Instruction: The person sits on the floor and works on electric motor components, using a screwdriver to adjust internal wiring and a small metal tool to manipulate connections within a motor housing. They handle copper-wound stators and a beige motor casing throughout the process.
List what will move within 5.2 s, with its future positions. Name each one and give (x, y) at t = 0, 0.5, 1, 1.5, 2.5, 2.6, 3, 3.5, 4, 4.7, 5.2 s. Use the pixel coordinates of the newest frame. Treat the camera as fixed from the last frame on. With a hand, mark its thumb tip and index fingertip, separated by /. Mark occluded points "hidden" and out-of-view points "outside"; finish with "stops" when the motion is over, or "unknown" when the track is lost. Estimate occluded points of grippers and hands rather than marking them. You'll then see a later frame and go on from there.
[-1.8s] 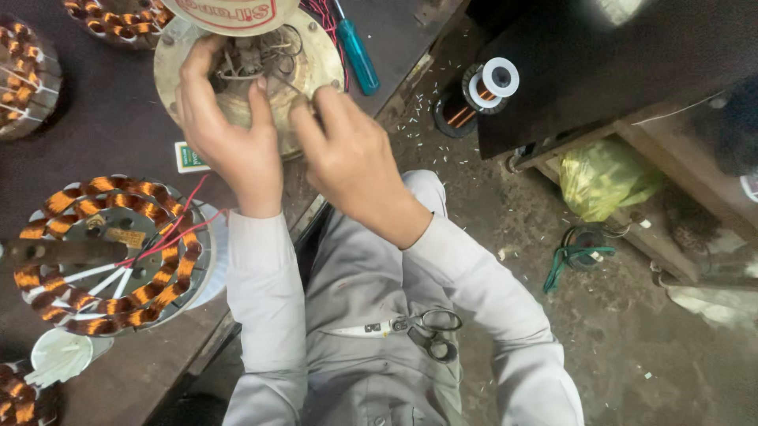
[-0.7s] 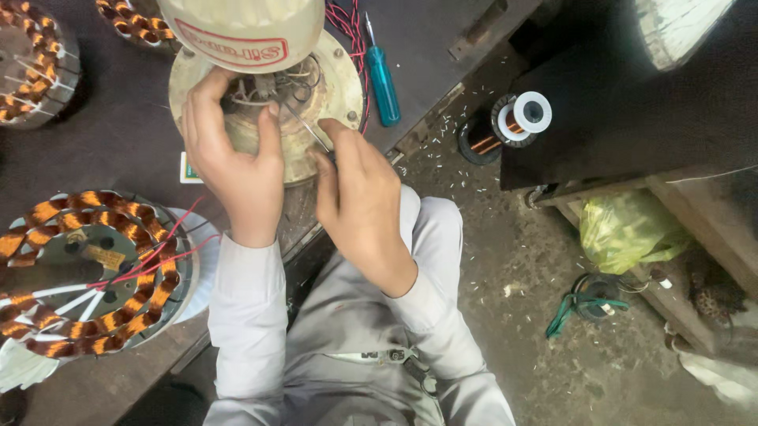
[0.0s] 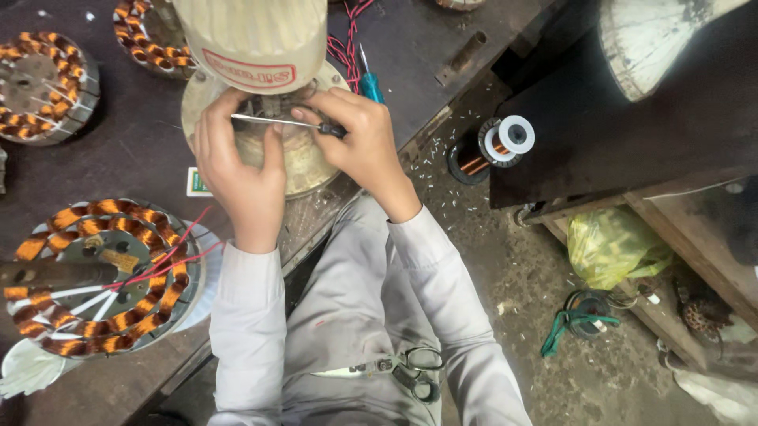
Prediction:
thin black-handled screwdriver: (296, 123) (313, 117) (314, 121) (315, 124) (372, 168) (347, 169) (320, 159) (314, 160) (327, 152) (311, 153) (319, 139)
left hand: (273, 130)/(245, 99) (278, 129)/(247, 96) (278, 131)/(249, 99) (279, 126)/(247, 101) (272, 117)/(251, 98) (268, 113)/(248, 94) (257, 108)/(250, 89) (261, 111)/(253, 94) (265, 110)/(252, 87) stops
right hand: (309, 121)/(306, 102) (305, 115)/(329, 117) (301, 114)/(325, 116) (302, 117)/(323, 116) (355, 163)/(364, 152) (349, 182)/(353, 171) (327, 167)/(324, 163) (321, 167)/(315, 155) (327, 157)/(326, 146) (322, 174)/(318, 145) (328, 186)/(323, 123)

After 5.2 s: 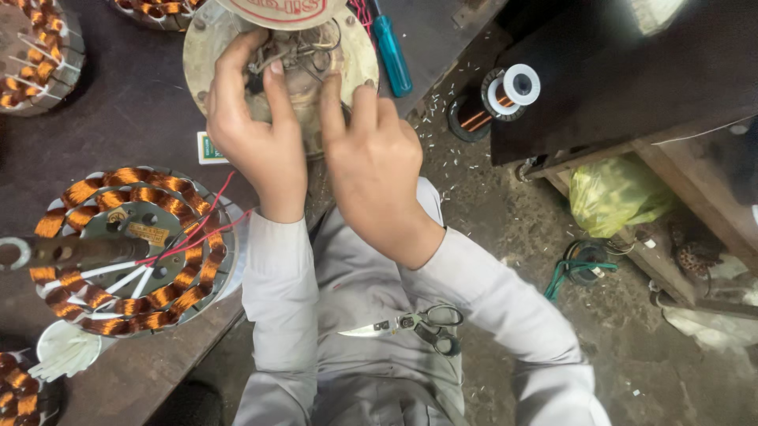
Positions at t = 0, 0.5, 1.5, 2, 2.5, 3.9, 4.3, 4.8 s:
thin black-handled screwdriver: (332, 95) (318, 85) (315, 82) (320, 70) (339, 114) (306, 87) stops
right hand: (342, 147)/(337, 75) (329, 137)/(320, 71) (334, 137)/(321, 76) (335, 120)/(320, 63) (341, 127)/(330, 93) (321, 117)/(293, 82) (300, 92)/(295, 81) (312, 112)/(304, 87)

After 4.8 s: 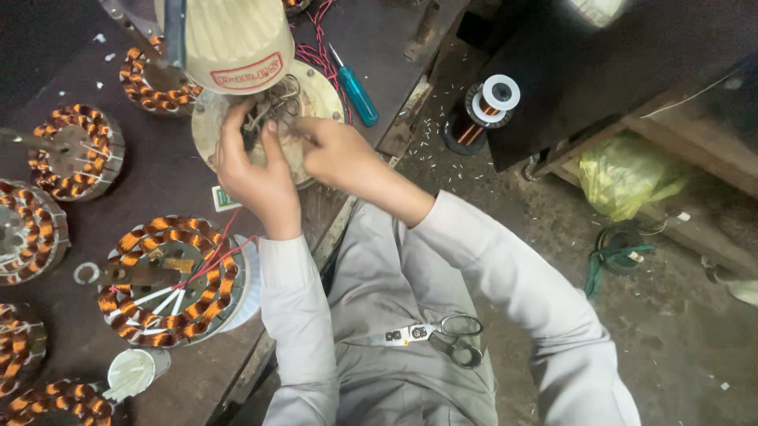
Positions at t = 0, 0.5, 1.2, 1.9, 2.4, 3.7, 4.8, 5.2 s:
thin black-handled screwdriver: (296, 133) (283, 125) (284, 129) (306, 160) (404, 273) (327, 161) (322, 142) (299, 129)
bundle of grey motor wires: (267, 109) (264, 107) (260, 110) (260, 108) (247, 120) (258, 124) (267, 133) (277, 125)
left hand: (270, 126)/(247, 104) (270, 121)/(244, 106) (266, 127)/(200, 102) (257, 122)/(216, 95) (245, 112)/(222, 108) (269, 134)/(244, 124) (288, 123)/(264, 134) (290, 126)/(269, 127)
right hand: (305, 155)/(296, 137) (299, 158)/(281, 119) (289, 136)/(276, 127) (309, 175)/(299, 153) (409, 261)/(395, 251) (341, 167)/(336, 158) (332, 144)/(312, 140) (333, 165)/(302, 129)

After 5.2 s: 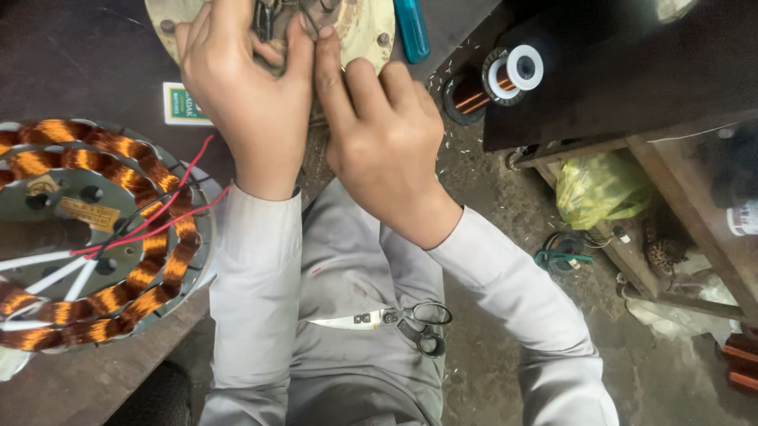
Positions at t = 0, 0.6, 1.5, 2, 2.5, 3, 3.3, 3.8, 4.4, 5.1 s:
thin black-handled screwdriver: (317, 33) (321, 20) (353, 70) (329, 45) (317, 48) (308, 22) (314, 39) (298, 17) (300, 21) outside
bundle of grey motor wires: (282, 14) (284, 8) outside outside outside outside outside outside outside outside
left hand: (300, 24)/(270, 13) (300, 21)/outside (317, 34)/(307, 4) (291, 26)/outside (288, 15)/outside (275, 12)/outside (280, 11)/outside (280, 7)/outside (279, 13)/outside (273, 20)/outside
right hand: (348, 101)/(325, 34) (353, 93)/(333, 14) (341, 81)/(340, 29) (331, 65)/(328, 27) (319, 86)/(321, 16) (329, 96)/(324, 24) (321, 51)/(304, 21) (325, 81)/(308, 6) (308, 70)/(311, 37) outside

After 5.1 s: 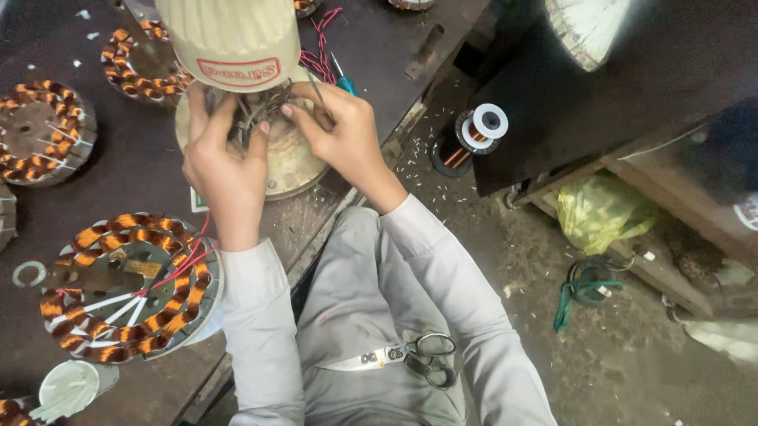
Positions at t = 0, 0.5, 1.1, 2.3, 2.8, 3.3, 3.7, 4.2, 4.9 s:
thin black-handled screwdriver: (322, 106) (279, 118) (300, 111) (312, 166) (314, 173) (312, 171) (309, 170) (306, 167) (314, 159)
left hand: (266, 131)/(234, 90) (260, 136)/(229, 96) (263, 135)/(232, 95) (273, 145)/(241, 110) stops
right hand: (287, 111)/(294, 92) (293, 113)/(291, 100) (295, 118)/(306, 103) (319, 175)/(319, 167) (324, 175)/(319, 171) (321, 173)/(314, 167) (318, 172)/(314, 167) (316, 169)/(312, 164) (321, 153)/(311, 143)

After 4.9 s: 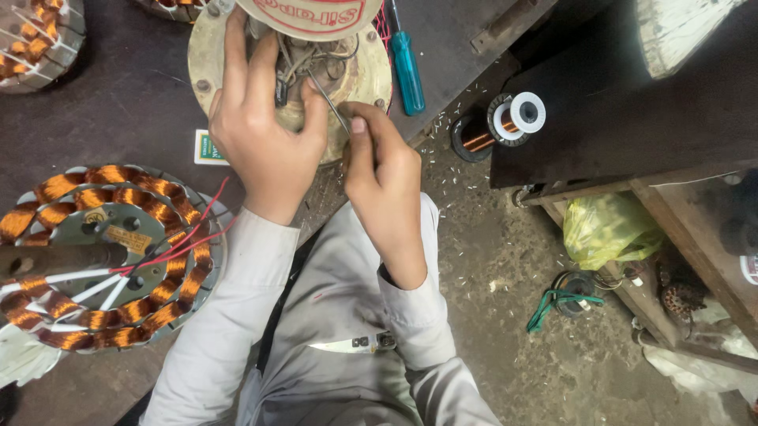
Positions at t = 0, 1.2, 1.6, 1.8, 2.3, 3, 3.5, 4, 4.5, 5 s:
thin black-handled screwdriver: (346, 125) (351, 120) (363, 127) (388, 85) (367, 68) (383, 119) (336, 119) (341, 116) (349, 130) (354, 124)
right hand: (356, 121)/(346, 105) (357, 113)/(379, 71) (368, 138)/(373, 109) (362, 93)/(372, 73) (335, 71)/(334, 36) (378, 135)/(380, 105) (340, 132)/(332, 96) (344, 132)/(335, 91) (343, 142)/(338, 90) (343, 133)/(341, 91)

